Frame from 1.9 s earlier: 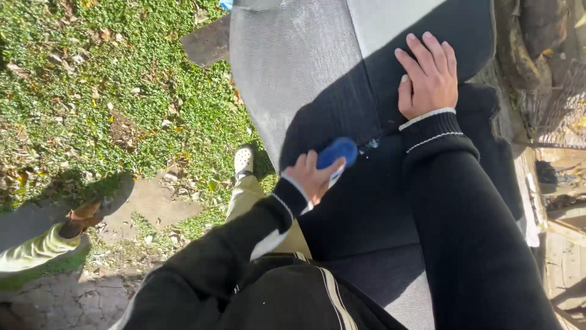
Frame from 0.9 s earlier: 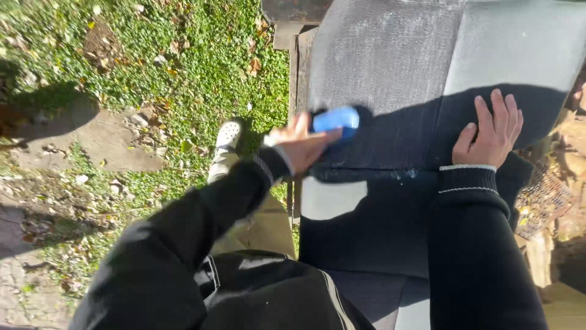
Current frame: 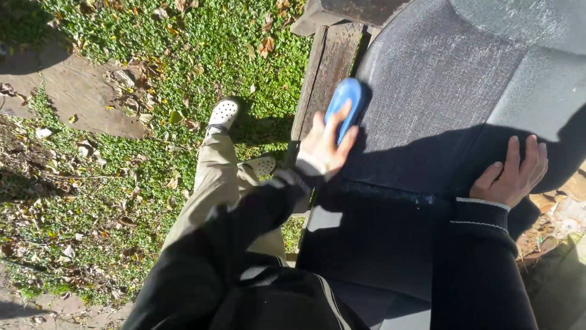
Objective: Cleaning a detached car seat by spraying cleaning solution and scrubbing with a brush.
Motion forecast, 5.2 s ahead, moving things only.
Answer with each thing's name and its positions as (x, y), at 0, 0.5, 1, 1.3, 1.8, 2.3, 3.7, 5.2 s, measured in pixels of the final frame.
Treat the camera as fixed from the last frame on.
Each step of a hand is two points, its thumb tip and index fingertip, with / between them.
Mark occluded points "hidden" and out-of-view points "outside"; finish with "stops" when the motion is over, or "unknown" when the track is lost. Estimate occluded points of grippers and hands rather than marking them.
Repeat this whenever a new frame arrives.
blue scrub brush: (344, 108) (354, 61) (381, 18) (333, 116) (365, 53) (417, 28) (456, 17) (436, 165)
left hand: (354, 135)/(347, 106) (366, 86)/(356, 55) (389, 46)/(386, 8) (339, 138)/(336, 111) (367, 85)/(372, 52) (399, 62)/(429, 26) (445, 30)/(476, 9) (408, 174)/(442, 172)

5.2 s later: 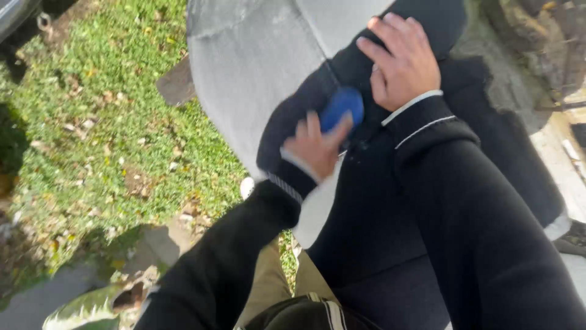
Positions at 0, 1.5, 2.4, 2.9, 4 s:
blue scrub brush: (340, 113) (244, 134) (208, 140) (176, 114) (146, 62)
left hand: (329, 140)/(348, 114) (264, 129)/(268, 117) (259, 137)/(237, 119) (224, 107)/(206, 92) (180, 75)/(194, 75)
right hand: (376, 66)/(362, 41) (384, 63)/(366, 41) (385, 69)/(366, 43) (390, 68)/(373, 36) (173, 133)/(170, 112)

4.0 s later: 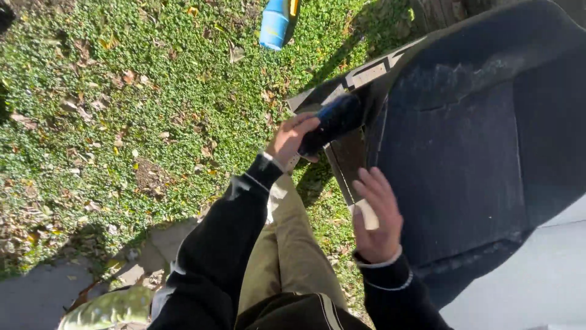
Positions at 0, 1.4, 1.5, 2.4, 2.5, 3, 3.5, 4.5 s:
blue scrub brush: (331, 123) hidden hidden (319, 109) stops
blue and yellow pump sprayer: (277, 20) (271, 17) outside (71, 111) outside outside outside (144, 275)
left hand: (322, 119)/(322, 115) outside outside (133, 12)/(89, 25) outside (130, 283)/(84, 242) (152, 310)/(86, 248) (232, 227)/(216, 207)
right hand: (354, 206)/(354, 183) (275, 12)/(279, 18) (266, 6)/(265, 12) (137, 120)/(155, 140) (119, 148)/(137, 167) (129, 252)/(126, 266) (109, 281)/(119, 294) (175, 229)/(181, 236)

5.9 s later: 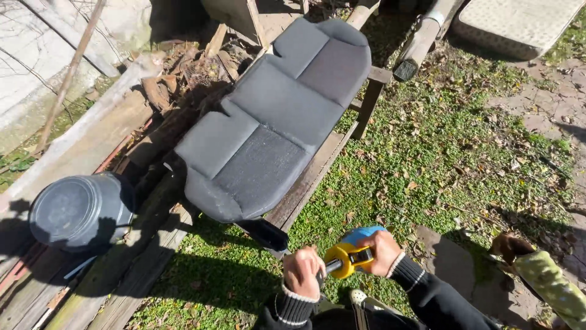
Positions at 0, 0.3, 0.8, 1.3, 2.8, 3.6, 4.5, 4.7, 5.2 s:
blue and yellow pump sprayer: (353, 254) (358, 251) (405, 244) (366, 188) (318, 218) (367, 175) (365, 171) (378, 155) (400, 120)
left hand: (311, 252)/(316, 272) (333, 239)/(338, 254) (378, 231)/(384, 227) (407, 297)/(420, 295) (302, 235)/(296, 223) (334, 210)/(329, 198) (340, 203)/(334, 191) (351, 189)/(343, 177) (376, 159)/(375, 151)
right hand: (350, 261)/(349, 252) (361, 260)/(360, 250) (402, 230)/(403, 237) (380, 189)/(375, 195) (332, 215)/(331, 223) (379, 174)/(376, 181) (382, 166)/(379, 174) (396, 152)/(392, 160) (418, 114)/(413, 123)

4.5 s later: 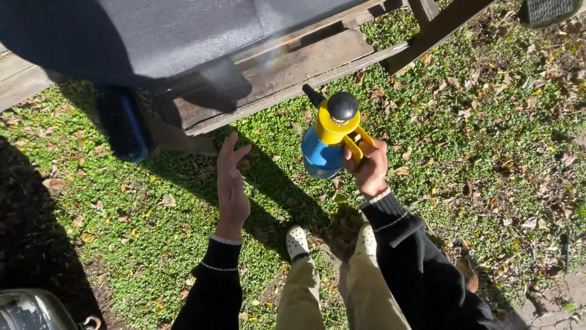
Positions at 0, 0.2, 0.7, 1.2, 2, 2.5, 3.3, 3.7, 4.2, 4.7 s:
blue and yellow pump sprayer: (331, 134) (372, 121) (461, 84) (508, 57) (360, 102) (380, 84) (448, 56) (405, 73) (332, 100) (257, 126)
left hand: (229, 167)/(243, 138) (266, 154)/(275, 124) (355, 129)/(369, 112) (387, 105)/(393, 94) (295, 139)/(308, 115) (296, 142)/(306, 128) (354, 118)/(358, 105) (328, 113)/(329, 89) (256, 157)/(262, 130) (175, 191)/(186, 161)
right hand: (362, 145)/(349, 153) (403, 137)/(387, 144) (500, 96)/(476, 106) (549, 66)/(521, 81) (394, 113)/(376, 113) (410, 89)/(395, 100) (499, 54)/(467, 65) (446, 74)/(425, 87) (362, 100)/(351, 114) (283, 123)/(276, 132)

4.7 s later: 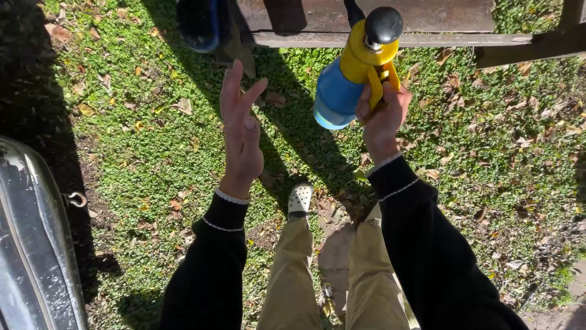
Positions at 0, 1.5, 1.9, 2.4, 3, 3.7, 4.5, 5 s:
blue scrub brush: (201, 20) (201, 20) (201, 20) (201, 20) (201, 20) (201, 20) (248, 45) (297, 83)
blue and yellow pump sprayer: (353, 73) outside outside (536, 79) (364, 64) hidden outside outside
left hand: (252, 119)/(268, 83) (452, 109)/(460, 72) (489, 108)/(484, 81) (454, 101)/(453, 69) (283, 87)/(297, 57) (248, 48)/(229, 34) (272, 38)/(247, 36) (294, 69)/(294, 81)
right hand: (387, 84)/(372, 91) outside outside outside/(553, 105) (394, 69)/(374, 78) unknown

